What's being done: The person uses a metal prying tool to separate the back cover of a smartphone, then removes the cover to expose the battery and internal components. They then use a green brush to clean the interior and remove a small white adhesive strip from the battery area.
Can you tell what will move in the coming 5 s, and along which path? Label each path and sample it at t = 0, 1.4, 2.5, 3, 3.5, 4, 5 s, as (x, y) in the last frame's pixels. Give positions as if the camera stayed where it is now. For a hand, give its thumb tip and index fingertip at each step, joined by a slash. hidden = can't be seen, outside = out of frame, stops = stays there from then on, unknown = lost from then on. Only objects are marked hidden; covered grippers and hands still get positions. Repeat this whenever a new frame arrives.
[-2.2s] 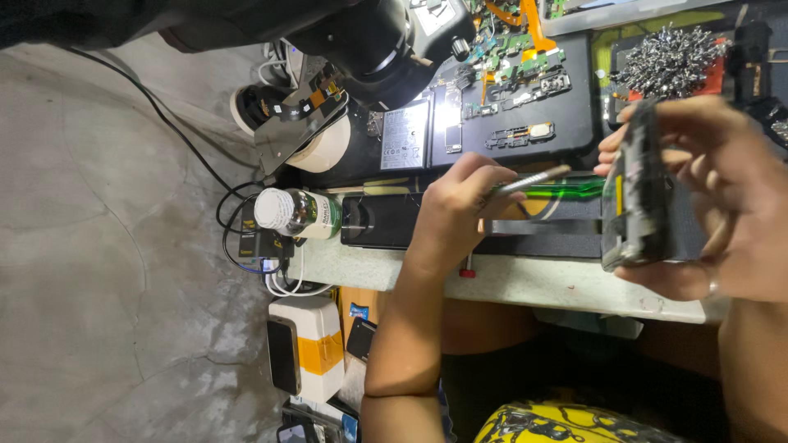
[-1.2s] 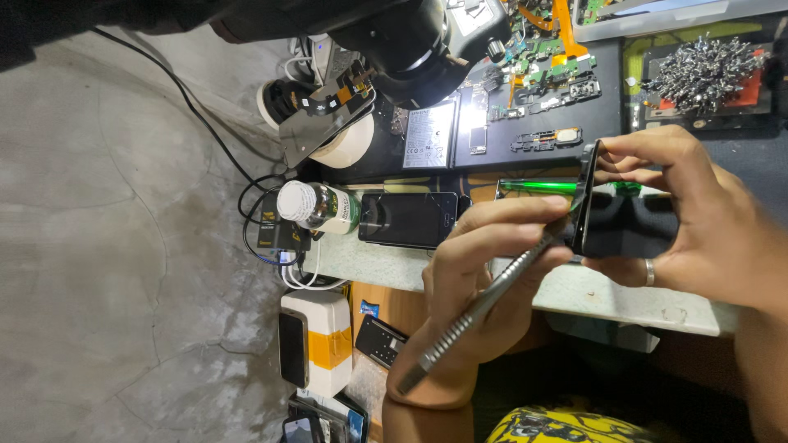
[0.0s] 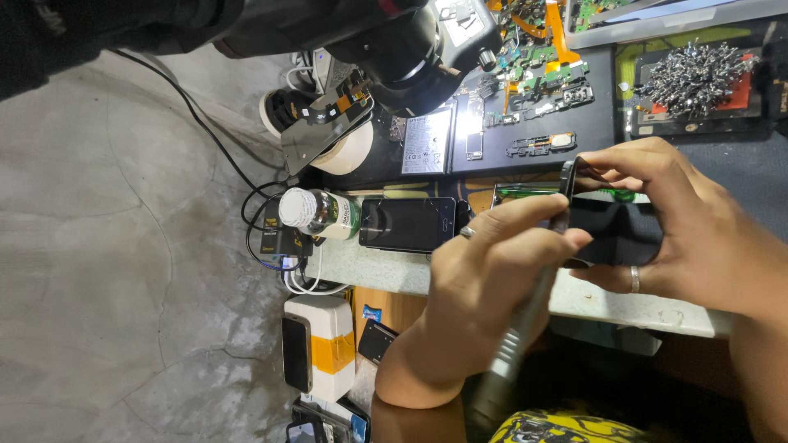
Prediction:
silver metal prying tool: (515, 335) (462, 300) (469, 297) (472, 297) (463, 282) (491, 260) (471, 203)
smartphone body with battery: (568, 207) (547, 230) (541, 224) (542, 222) (540, 216) (539, 226) (635, 199)
black phone screen panel: (575, 203) (556, 230) (549, 224) (548, 222) (548, 221) (547, 226) (627, 222)
left hand: (570, 245)/(565, 229) (554, 232)/(516, 224) (556, 225)/(518, 219) (557, 226)/(515, 229) (550, 215)/(516, 217) (551, 219)/(528, 220) (516, 212)/(501, 196)
right hand: (585, 276)/(592, 154) (575, 280)/(579, 172) (575, 283)/(563, 166) (579, 287)/(565, 168) (579, 284)/(558, 166) (567, 283)/(565, 173) (628, 244)/(585, 190)

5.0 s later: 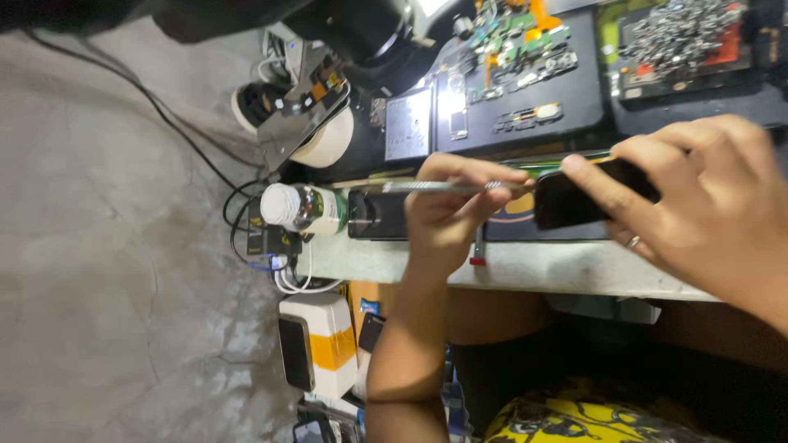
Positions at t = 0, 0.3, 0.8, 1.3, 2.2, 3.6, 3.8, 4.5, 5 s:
silver metal prying tool: (453, 187) (445, 178) (457, 177) (455, 182) (457, 188) (462, 201) (464, 206) stops
smartphone body with battery: (622, 166) (614, 162) (650, 150) (613, 163) (664, 158) (621, 178) (620, 179) (626, 175) (626, 180)
black phone screen panel: (616, 191) (610, 183) (642, 168) (613, 180) (659, 170) (620, 193) stops
left hand: (500, 192)/(483, 177) (496, 182)/(484, 170) (501, 178)/(485, 168) (501, 183)/(485, 175) (510, 185)/(498, 177) (511, 201)/(503, 196) (514, 203)/(508, 204) stops
right hand: (619, 213)/(569, 163) (625, 191)/(570, 164) (625, 178)/(571, 154) (618, 183)/(560, 169) (609, 192)/(568, 170) (578, 212)/(569, 184) (579, 211)/(568, 184) (582, 218)/(556, 185) (586, 220)/(561, 191)

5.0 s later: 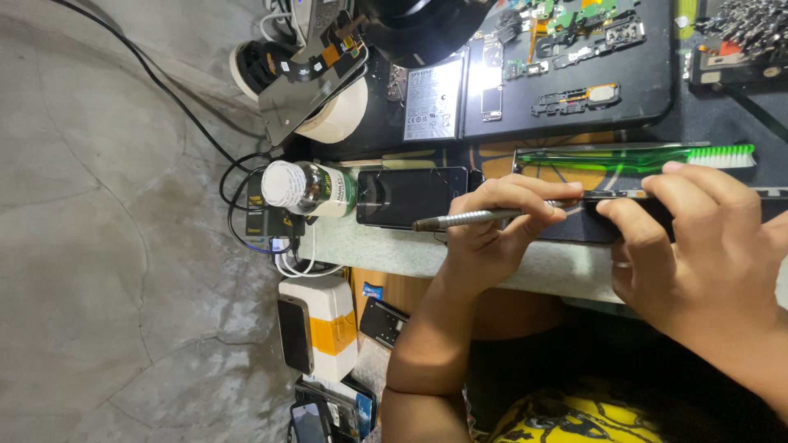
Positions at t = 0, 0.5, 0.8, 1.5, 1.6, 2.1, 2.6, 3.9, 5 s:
silver metal prying tool: (495, 215) (491, 212) (496, 208) (500, 203) (501, 201) (506, 212) (533, 230) (542, 235) (550, 230)
smartphone body with battery: (689, 194) (681, 189) (681, 192) (687, 192) (688, 193) (697, 193) (712, 201) (702, 198) (708, 203)
black phone screen panel: (675, 212) (667, 203) (667, 204) (675, 204) (676, 204) (693, 204) (708, 211) (701, 207) (710, 213)
left hand: (557, 211)/(551, 212) (557, 212)/(548, 209) (557, 208)/(552, 199) (559, 210)/(545, 198) (562, 209)/(548, 200) (567, 215)/(553, 203) (607, 234)/(597, 217) (620, 228)/(603, 218) (625, 235)/(611, 222)
right hand: (630, 234)/(610, 202) (630, 234)/(618, 197) (630, 234)/(617, 198) (635, 230)/(625, 197) (637, 236)/(623, 201) (701, 215)/(722, 200) (681, 219)/(706, 205) (678, 236)/(681, 212) (698, 232)/(682, 218)

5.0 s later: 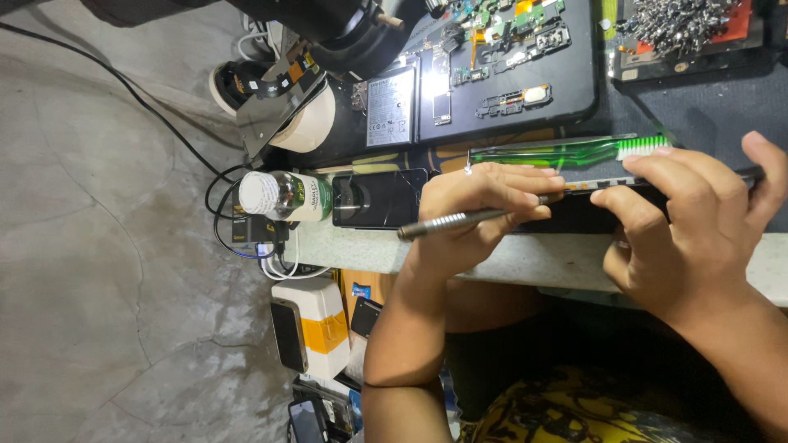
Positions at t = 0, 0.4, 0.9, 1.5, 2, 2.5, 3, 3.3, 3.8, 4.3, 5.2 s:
silver metal prying tool: (478, 215) (482, 211) (490, 199) (461, 196) (485, 204) (492, 202) (502, 232) (512, 233) (492, 224) (492, 219) (523, 224)
smartphone body with battery: (630, 182) (632, 179) (636, 177) (628, 176) (632, 176) (633, 177) (633, 177) (634, 178) (602, 178) (588, 181) (608, 183)
black phone screen panel: (633, 191) (639, 188) (643, 186) (635, 183) (639, 183) (640, 184) (642, 186) (642, 187) (604, 190) (593, 190) (612, 190)
left hand: (544, 215)/(528, 204) (551, 212)/(536, 198) (551, 202)/(544, 194) (532, 196)/(515, 184) (549, 203)/(534, 192) (554, 201)/(545, 192) (570, 211)/(559, 202) (578, 212)/(565, 202) (553, 207)/(534, 206) (548, 205)/(535, 204) (593, 208)/(590, 201)
right hand: (627, 210)/(607, 198) (628, 203)/(612, 192) (629, 202)/(614, 188) (632, 200)/(613, 183) (628, 204)/(613, 185) (624, 207)/(612, 188) (615, 198)/(611, 186) (618, 203)/(617, 189) (637, 192)/(675, 161) (628, 187)/(640, 177) (617, 194)/(634, 162)

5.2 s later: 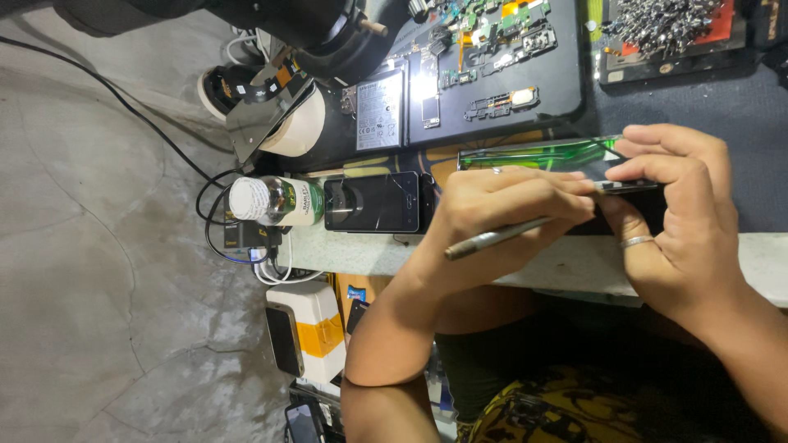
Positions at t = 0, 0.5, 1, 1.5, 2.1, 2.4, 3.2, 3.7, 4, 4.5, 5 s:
silver metal prying tool: (515, 230) (563, 215) (552, 219) (457, 218) (397, 219) (397, 220) (452, 76) (468, 99) (461, 99) (455, 90) (403, 154)
smartphone body with battery: (598, 187) (655, 171) (641, 172) (582, 169) (565, 176) (571, 169) outside (527, 48) (518, 58) (578, 23) outside
black phone screen panel: (603, 194) (660, 191) (650, 198) (584, 181) (564, 193) (568, 184) outside (538, 45) (528, 54) hidden hidden
left hand: (584, 214)/(580, 207) (623, 202)/(629, 193) (614, 208)/(620, 190) (520, 207)/(507, 192) (439, 214)/(424, 197) (436, 207)/(419, 197) (538, 72)/(511, 16) (535, 141)/(519, 20) (531, 136)/(507, 31) (580, 145)/(534, 42) (450, 106)/(422, 65)
right hand: (608, 198)/(624, 166) (608, 196)/(688, 138) (599, 200)/(656, 156) (595, 198)/(610, 168) (605, 189)/(607, 177) (628, 190)/(616, 172) outside (590, 58)/(581, 48) (578, 64)/(566, 61) (574, 103)/(551, 44) outside

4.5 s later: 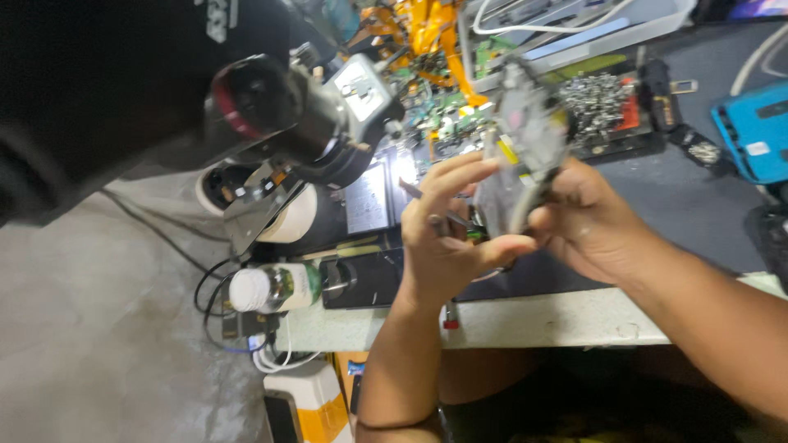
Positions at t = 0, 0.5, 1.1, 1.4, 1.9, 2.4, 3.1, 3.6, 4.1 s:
silver metal prying tool: (431, 203) (392, 262) (485, 218) (478, 223) (462, 231) (498, 269) (508, 266) (525, 250) (501, 245)
smartphone body with battery: (522, 150) (574, 138) (577, 145) stops
left hand: (539, 243)/(490, 166) (428, 222)/(402, 189) (564, 251)/(495, 155) (556, 241)/(498, 159) (549, 243)/(480, 181) (559, 237)/(522, 198) (563, 242)/(528, 196) (563, 238)/(531, 200) (559, 243)/(514, 200)
right hand: (529, 211)/(505, 158) (652, 149)/(525, 91) (642, 179)/(554, 101) (637, 185)/(554, 97) (601, 198)/(548, 117) (632, 171)/(551, 123) (633, 174)/(564, 129) (642, 182)/(565, 122) (632, 189)/(567, 130)

